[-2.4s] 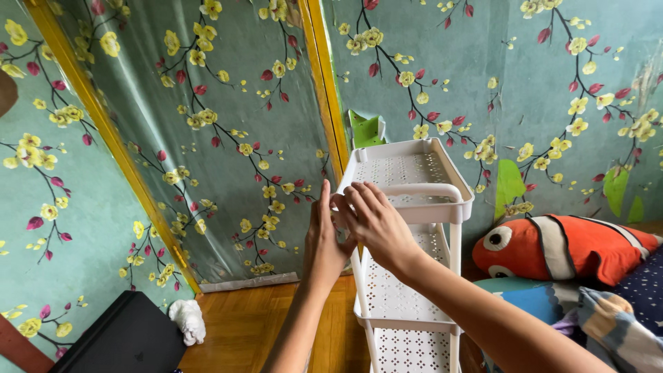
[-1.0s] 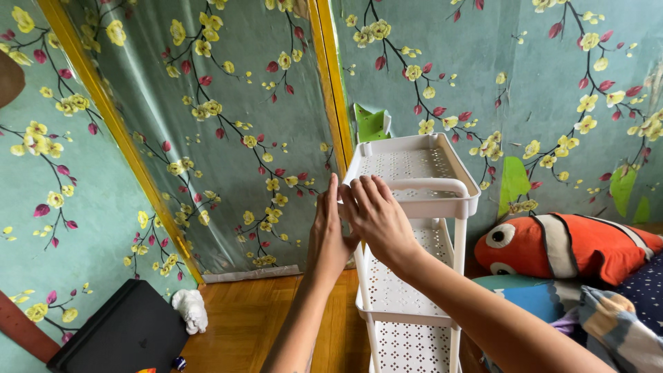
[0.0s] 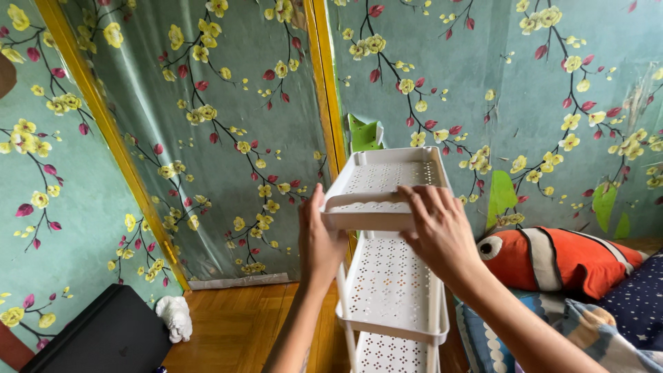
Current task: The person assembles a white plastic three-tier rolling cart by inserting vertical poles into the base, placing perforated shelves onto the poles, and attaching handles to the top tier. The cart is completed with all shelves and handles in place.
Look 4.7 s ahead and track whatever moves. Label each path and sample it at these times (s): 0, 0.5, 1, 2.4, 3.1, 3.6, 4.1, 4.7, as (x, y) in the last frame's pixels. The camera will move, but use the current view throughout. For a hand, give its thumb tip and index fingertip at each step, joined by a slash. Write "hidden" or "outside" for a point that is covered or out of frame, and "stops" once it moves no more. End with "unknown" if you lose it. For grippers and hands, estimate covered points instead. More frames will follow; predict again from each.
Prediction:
white three-tier rolling cart: (392, 264) (385, 267) (387, 267) (379, 255) (348, 253) stops
white plastic cart handle: (375, 197) (340, 202) (343, 202) (305, 142) stops
white plastic cart handle: hidden hidden hidden hidden hidden outside outside (303, 349)
left hand: (340, 228)/(316, 185) (319, 241)/(311, 199) (319, 272)/(302, 241) (322, 246)/(306, 226) (346, 240)/(325, 207) (301, 318)/(296, 310) outside (285, 350)/(282, 367)
right hand: (395, 234)/(399, 184) (360, 202)/(354, 197) (319, 208)/(306, 183) (401, 193)/(416, 190) (369, 250)/(361, 235) (333, 325)/(332, 317) outside (327, 341)/(322, 340)

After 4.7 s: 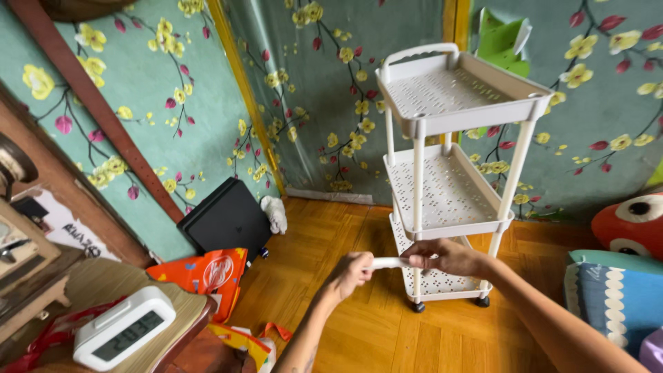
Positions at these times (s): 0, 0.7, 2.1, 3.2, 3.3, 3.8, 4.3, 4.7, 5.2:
white three-tier rolling cart: (445, 184) (452, 185) (492, 203) (492, 210) (493, 209) (486, 202) (479, 204) (483, 199) (486, 207)
white plastic cart handle: (390, 262) (661, 13) (536, 59) (564, 71) (572, 66) (585, 46) (571, 50) (530, 57) (596, 40)
left hand: (368, 260)/(363, 273) (459, 124)/(439, 104) (461, 143)/(423, 119) (455, 157)/(448, 83) (453, 156)/(447, 84) (457, 152)/(435, 80) (443, 174)/(435, 158) (445, 178)/(439, 170) (446, 178)/(439, 168)
right hand: (412, 263)/(405, 261) (617, 84)/(625, 52) (550, 111)/(540, 88) (598, 127)/(582, 109) (597, 135)/(577, 101) (577, 166)/(625, 70) (454, 134)/(434, 87) (525, 153)/(563, 45) (474, 146)/(460, 76)

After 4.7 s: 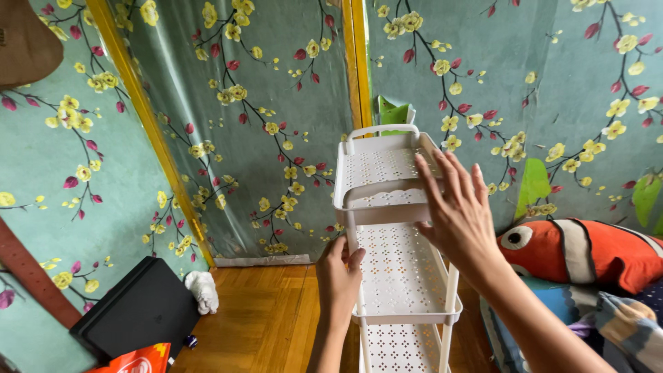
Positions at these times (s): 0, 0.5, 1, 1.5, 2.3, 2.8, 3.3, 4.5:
white three-tier rolling cart: (399, 259) (405, 265) (401, 261) (399, 261) (413, 273) (408, 266) (406, 268) (412, 262)
white plastic cart handle: (383, 128) (383, 128) (383, 128) (383, 128) (323, 170) (361, 141) stops
white plastic cart handle: (394, 185) (417, 187) (408, 186) (439, 189) (495, 164) (493, 161) (491, 164) (454, 199)
left hand: (362, 252)/(356, 245) (363, 251)/(356, 243) (363, 255)/(356, 247) (418, 270)/(405, 264) (295, 192)/(291, 196) (249, 194)/(239, 174) (264, 178)/(263, 158) (457, 197)/(439, 196)
right hand: (416, 228)/(422, 156) (379, 227)/(358, 178) (391, 229)/(367, 168) (466, 215)/(466, 158) (489, 191)/(486, 170) (488, 185)/(484, 167) (485, 189)/(482, 170) (482, 183)/(472, 173)

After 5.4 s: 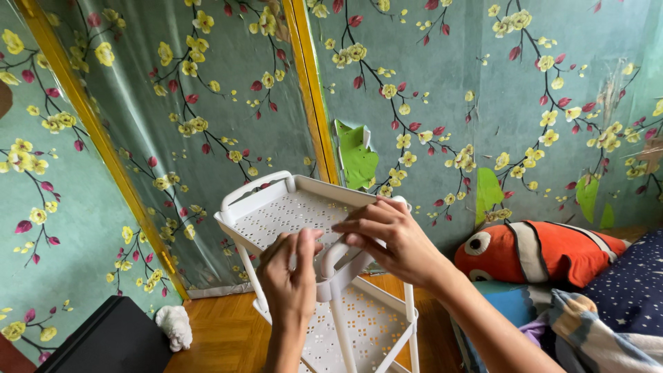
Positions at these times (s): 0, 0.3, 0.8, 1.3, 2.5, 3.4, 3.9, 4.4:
white three-tier rolling cart: (337, 295) (332, 297) (327, 279) (319, 291) (313, 293) (320, 292) stops
white plastic cart handle: (357, 233) (352, 230) (352, 220) (332, 229) (333, 227) (340, 227) (341, 219) (333, 229)
left hand: (309, 233)/(319, 236) (298, 238)/(315, 245) (322, 250)/(315, 237) (319, 268)/(296, 230) (321, 289)/(259, 223) (319, 295)/(260, 221) stops
right hand: (349, 241)/(338, 229) (344, 241)/(339, 234) (388, 194)/(379, 191) (332, 282)/(307, 226) (333, 278)/(298, 226) (378, 249)/(367, 193) (315, 277)/(286, 232) (355, 260)/(342, 194)

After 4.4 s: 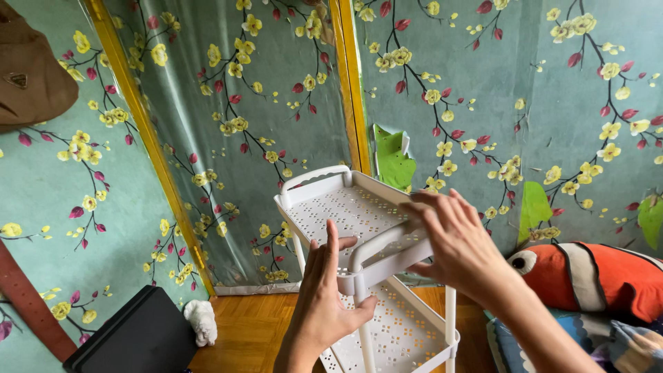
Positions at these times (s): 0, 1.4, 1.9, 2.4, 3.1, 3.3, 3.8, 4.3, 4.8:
white three-tier rolling cart: (375, 295) (363, 291) (375, 293) (367, 295) (351, 287) (348, 293) (334, 295) (349, 307) (331, 309)
white plastic cart handle: (315, 173) (315, 173) (315, 173) (315, 173) (315, 173) (315, 173) (315, 173) (315, 173) (354, 219)
white plastic cart handle: (392, 234) (364, 234) (366, 232) (381, 224) (330, 247) (338, 207) stops
left hand: (371, 299)/(324, 219) (402, 283)/(411, 246) (410, 255)/(423, 214) (371, 253)/(384, 200) (372, 251)/(361, 204) (390, 246)/(369, 209) (312, 242)/(297, 258) (402, 256)/(377, 199) (338, 270)/(338, 215)
right hand: (410, 267)/(403, 199) (415, 273)/(419, 222) (439, 296)/(423, 263) (419, 289)/(422, 282) (340, 327)/(341, 315) outside/(309, 339) (440, 234)/(446, 204) (400, 248)/(424, 208) (391, 281)/(388, 279)

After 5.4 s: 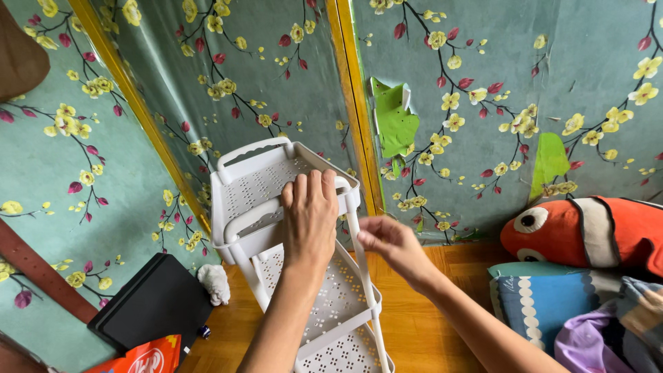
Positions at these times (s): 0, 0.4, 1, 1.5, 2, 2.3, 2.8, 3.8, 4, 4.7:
white three-tier rolling cart: (306, 264) (303, 266) (304, 265) (302, 267) (298, 265) (302, 260) (306, 253) (302, 263) (317, 255) (337, 253)
white plastic cart handle: (278, 204) (275, 204) (275, 205) (274, 205) (266, 204) (265, 196) (276, 192) (178, 196) stops
white plastic cart handle: (253, 146) (253, 146) (253, 146) (253, 146) (253, 146) (253, 146) (253, 146) (253, 146) (253, 146) (306, 180)
left hand: (322, 204)/(326, 173) (324, 210)/(325, 175) (322, 205)/(325, 175) (321, 208)/(324, 175) (317, 218)/(320, 178) (311, 226)/(305, 174) (250, 223)/(229, 183) (267, 217)/(248, 228) (248, 201)/(235, 195) (306, 215)/(314, 175)
right hand: (361, 236)/(356, 231) (357, 219)/(361, 221) (354, 229)/(355, 219) (362, 212)/(361, 214) (377, 242)/(382, 209) (354, 245)/(348, 217) (329, 267)/(331, 263) (383, 221)/(381, 202) (354, 260)/(338, 252) (363, 220)/(362, 164)

